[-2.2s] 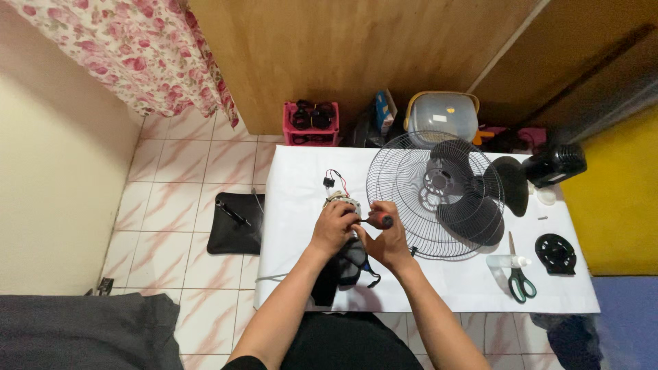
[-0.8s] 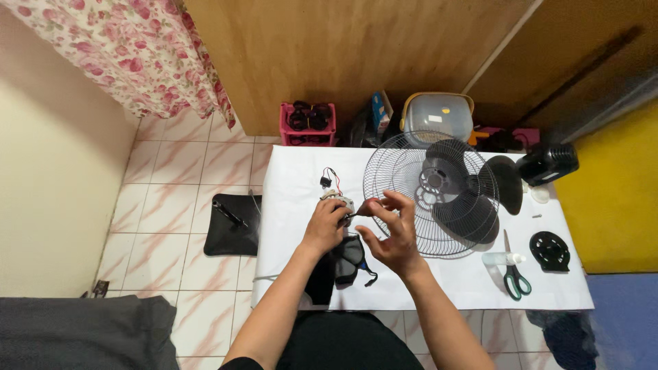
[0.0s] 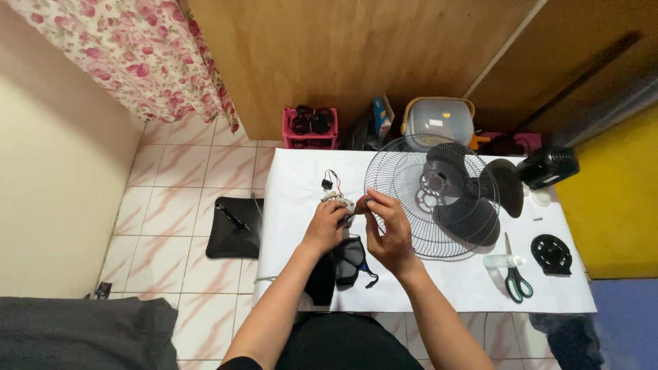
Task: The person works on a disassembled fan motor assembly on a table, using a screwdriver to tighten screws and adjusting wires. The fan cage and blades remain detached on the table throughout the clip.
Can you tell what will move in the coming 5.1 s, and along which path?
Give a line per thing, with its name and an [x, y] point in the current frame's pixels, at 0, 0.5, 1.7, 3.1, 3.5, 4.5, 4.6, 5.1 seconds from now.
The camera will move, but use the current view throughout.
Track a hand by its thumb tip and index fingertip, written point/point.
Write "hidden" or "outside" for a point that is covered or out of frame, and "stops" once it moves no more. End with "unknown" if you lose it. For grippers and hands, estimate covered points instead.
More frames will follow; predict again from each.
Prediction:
red-handled screwdriver: [361, 207] [360, 214] [378, 211] [368, 198] [352, 199] stops
left hand: [344, 224]/[349, 213] [348, 222]/[347, 214] [353, 220]/[351, 215] [343, 225]/[345, 202] [342, 222]/[342, 200] [347, 221]/[339, 203] stops
right hand: [364, 214]/[368, 203] [351, 222]/[372, 201] [358, 220]/[367, 204] [355, 224]/[360, 218] stops

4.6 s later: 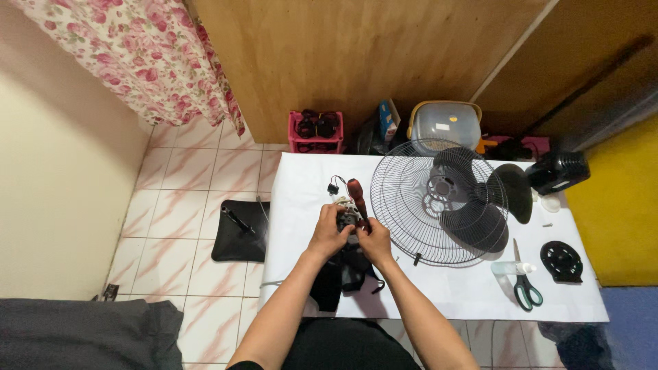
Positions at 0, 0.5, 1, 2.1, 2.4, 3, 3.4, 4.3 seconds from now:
red-handled screwdriver: [359, 201] [357, 203] [360, 201] [353, 202] [356, 203] [380, 210] [379, 232] [373, 256]
right hand: [358, 226]/[361, 225] [359, 228]/[360, 225] [356, 228]/[363, 226] [357, 227]/[361, 226] [357, 228]/[362, 226] [376, 234]/[380, 232] [376, 253]/[381, 249] [400, 256]/[401, 252]

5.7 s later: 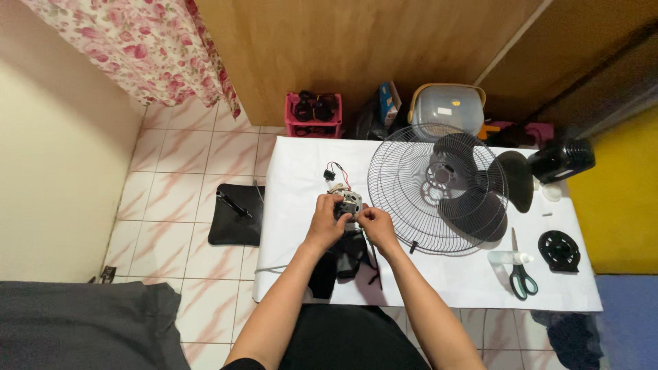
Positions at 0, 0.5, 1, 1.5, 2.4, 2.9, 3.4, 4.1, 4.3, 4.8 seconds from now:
red-handled screwdriver: [371, 252] [371, 252] [371, 252] [371, 252] [387, 213] [407, 204] [393, 202] [376, 207] stops
right hand: [358, 216]/[357, 218] [357, 215]/[361, 221] [360, 215]/[363, 219] [363, 211]/[366, 218] [385, 218]/[392, 216] [399, 205]/[416, 194] [390, 204]/[406, 192] [375, 210]/[385, 199] [366, 215]/[375, 208] [372, 210]/[375, 200]

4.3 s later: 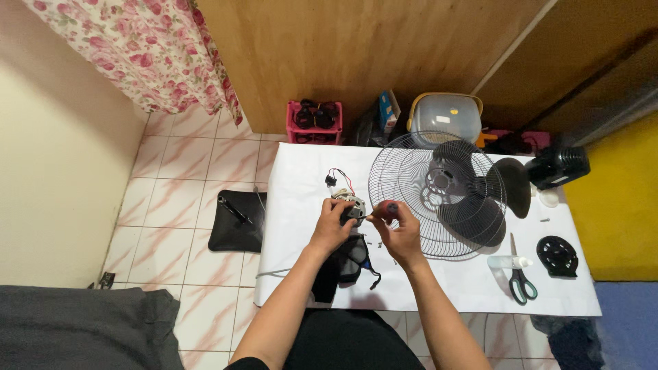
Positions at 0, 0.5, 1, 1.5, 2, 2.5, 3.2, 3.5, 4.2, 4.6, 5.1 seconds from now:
left hand: [355, 222]/[352, 204] [354, 221]/[352, 204] [359, 223]/[362, 215] [358, 224]/[362, 216] [353, 228]/[359, 207] [351, 229]/[358, 205] [355, 232]/[347, 205] [356, 232]/[347, 207] [354, 231]/[349, 204] stops
right hand: [369, 219]/[378, 212] [375, 214]/[377, 205] [361, 216]/[382, 218] [376, 213]/[391, 195] [379, 215]/[390, 203] [375, 218]/[382, 209] [379, 220]/[386, 211] [378, 225]/[389, 217] [373, 223]/[387, 215] [377, 222]/[391, 210] [379, 219]/[380, 208]

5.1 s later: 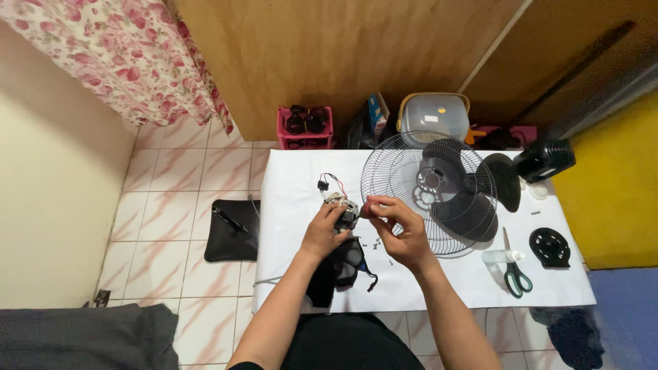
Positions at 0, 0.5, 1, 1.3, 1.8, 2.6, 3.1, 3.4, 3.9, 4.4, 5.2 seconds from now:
red-handled screwdriver: [367, 211] [370, 211] [366, 211] [366, 209] [366, 210] [392, 231] [368, 252] stops
left hand: [349, 232]/[345, 205] [349, 235]/[345, 207] [349, 233]/[345, 206] [349, 232]/[344, 205] [348, 233]/[344, 206] [344, 231]/[338, 204] [343, 231]/[337, 206] [344, 232]/[337, 206] [346, 234]/[338, 206] [346, 230]/[338, 204] [349, 218]/[337, 204]
right hand: [372, 221]/[372, 210] [367, 222]/[376, 211] [368, 222]/[371, 213] [369, 221]/[372, 209] [366, 220]/[376, 211] [394, 246]/[406, 244] [368, 274]/[378, 266] [380, 250]/[380, 244] [380, 249]/[378, 246] [388, 252]/[389, 250] [373, 254]/[375, 253]

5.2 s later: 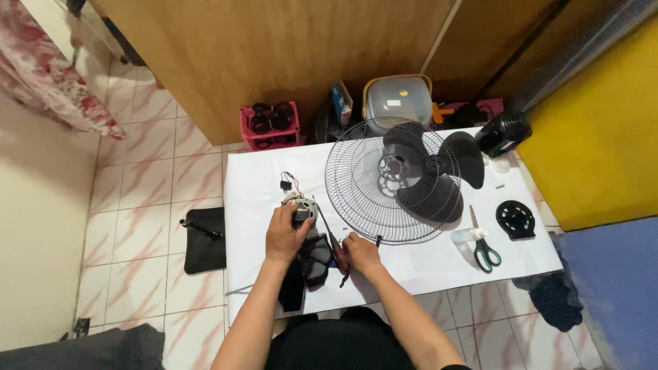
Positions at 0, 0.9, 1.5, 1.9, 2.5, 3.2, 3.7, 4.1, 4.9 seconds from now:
small metal screw: hidden [337, 211] [312, 202] [309, 203] [313, 203] [313, 202] [305, 204] hidden hidden
right hand: [345, 250]/[346, 248] [340, 212]/[338, 209] [315, 204]/[313, 202] [311, 205]/[311, 204] [311, 204]/[315, 205] [317, 205]/[315, 200] [309, 207]/[307, 204] [325, 204]/[327, 202] [366, 238]/[365, 234]

